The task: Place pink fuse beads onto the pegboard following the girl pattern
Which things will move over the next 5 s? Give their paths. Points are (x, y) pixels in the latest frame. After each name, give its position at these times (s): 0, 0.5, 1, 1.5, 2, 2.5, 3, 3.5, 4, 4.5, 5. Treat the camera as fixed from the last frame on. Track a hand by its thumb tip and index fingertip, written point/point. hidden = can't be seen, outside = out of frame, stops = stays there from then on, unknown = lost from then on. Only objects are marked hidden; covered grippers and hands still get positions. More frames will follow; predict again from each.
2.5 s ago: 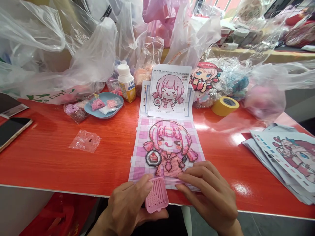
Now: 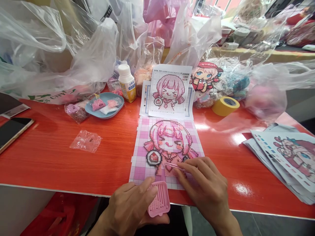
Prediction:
pink tweezers: (174, 166) (174, 166) (174, 166) (171, 181) (166, 189) (172, 176) (174, 166) stops
left hand: (166, 216)/(159, 187) (165, 215)/(158, 186) (166, 214)/(159, 184) (164, 212)/(157, 182) (164, 212)/(158, 178) (165, 214)/(156, 183) (166, 216)/(157, 186) (165, 214)/(159, 185) stops
right hand: (180, 167)/(179, 166) (180, 167)/(178, 166) (180, 168)/(177, 166) (178, 180)/(177, 179) (173, 189)/(170, 185) (179, 176)/(178, 176) (180, 168)/(178, 166) stops

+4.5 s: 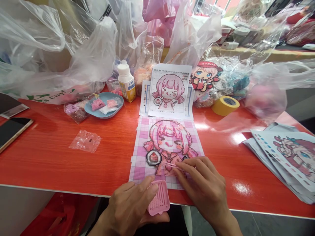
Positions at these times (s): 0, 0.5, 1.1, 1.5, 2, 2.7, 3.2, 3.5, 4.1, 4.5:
pink ridged bead tray: (158, 198) (158, 198) (156, 193) (155, 189) (155, 189) (158, 197) (157, 197) (158, 197) (157, 195) (156, 190)
pink tweezers: (174, 166) (174, 166) (172, 179) (168, 189) (168, 189) (174, 166) (173, 167) (174, 167) (173, 167) (174, 174)
left hand: (166, 214)/(159, 184) (165, 215)/(159, 185) (163, 207)/(155, 177) (162, 204)/(153, 174) (162, 203)/(153, 173) (165, 213)/(157, 182) (165, 213)/(156, 184) (165, 213)/(157, 181) (164, 210)/(157, 180) (162, 203)/(154, 174)
right hand: (180, 168)/(176, 165) (179, 168)/(177, 166) (179, 178)/(177, 177) (174, 190)/(173, 184) (174, 189)/(174, 185) (181, 168)/(179, 166) (180, 168)/(177, 167) (180, 168)/(176, 167) (181, 169)/(177, 167) (181, 173)/(180, 172)

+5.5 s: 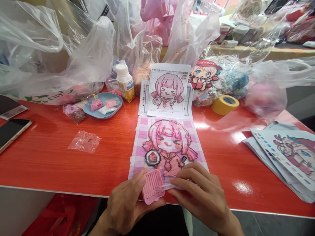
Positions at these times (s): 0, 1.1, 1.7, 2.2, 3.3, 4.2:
pink ridged bead tray: (153, 187) (156, 196) (156, 195) (156, 195) (155, 193) (154, 188)
pink tweezers: (167, 187) (173, 168) (172, 167) (172, 167) (173, 173) (168, 190)
left hand: (158, 198)/(149, 173) (162, 211)/(154, 181) (162, 209)/(154, 182) (162, 207)/(155, 181) (161, 205)/(154, 181) (159, 201)/(150, 173)
right hand: (171, 186)/(172, 183) (180, 169)/(179, 168) (178, 168)/(176, 167) (177, 168)/(176, 167) (179, 173)/(178, 172) (172, 189)/(175, 186)

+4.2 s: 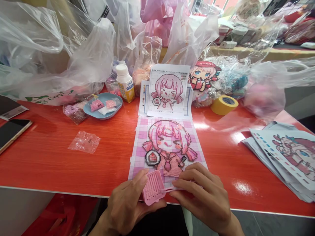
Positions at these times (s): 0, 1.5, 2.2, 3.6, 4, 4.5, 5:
pink ridged bead tray: (154, 187) (157, 198) (155, 193) (153, 187) (156, 195) (155, 193) (151, 183)
pink tweezers: (168, 189) (173, 168) (173, 169) (173, 176) (172, 166) (173, 168) (170, 183)
left hand: (159, 201)/(150, 173) (164, 213)/(155, 189) (161, 205)/(153, 180) (157, 198)/(148, 171) (162, 207)/(154, 178) (160, 205)/(152, 182) (155, 194)/(145, 169)
right hand: (172, 188)/(175, 186) (177, 168)/(177, 169) (178, 170)/(178, 170) (179, 175)/(180, 176) (178, 168)/(179, 168) (178, 169)/(179, 169) (173, 182)/(177, 181)

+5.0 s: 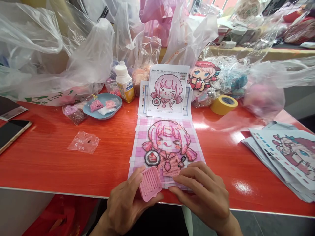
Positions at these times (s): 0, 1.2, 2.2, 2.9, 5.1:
pink ridged bead tray: (150, 184) (153, 185) (154, 188) (150, 198) (125, 164)
pink tweezers: (169, 184) (171, 174) (171, 167) (169, 167) (220, 160)
left hand: (154, 194)/(145, 169) (158, 196)/(149, 172) (160, 199)/(150, 174) (155, 213)/(140, 178) (123, 175)/(115, 146)
right hand: (172, 182)/(177, 181) (179, 174)/(178, 174) (178, 168)/(175, 166) (175, 169)/(174, 167) (212, 167)/(209, 160)

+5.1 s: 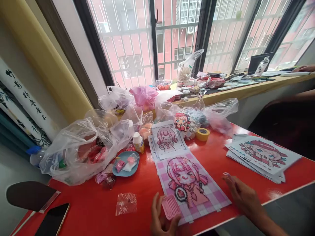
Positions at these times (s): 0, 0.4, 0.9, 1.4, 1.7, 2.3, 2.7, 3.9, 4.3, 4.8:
pink ridged bead tray: (171, 207) (175, 207) (180, 208) (182, 207) (184, 208) stops
pink tweezers: (227, 175) (229, 182) (208, 198) (202, 196) stops
left hand: (176, 216)/(155, 195) (179, 212)/(160, 193) (188, 215)/(164, 193) (191, 219)/(169, 196) (192, 220)/(171, 196) (193, 220)/(173, 197) (193, 220)/(173, 196) stops
right hand: (225, 183)/(222, 178) (236, 188)/(231, 182) (212, 200)/(210, 196) (207, 197)/(206, 194) stops

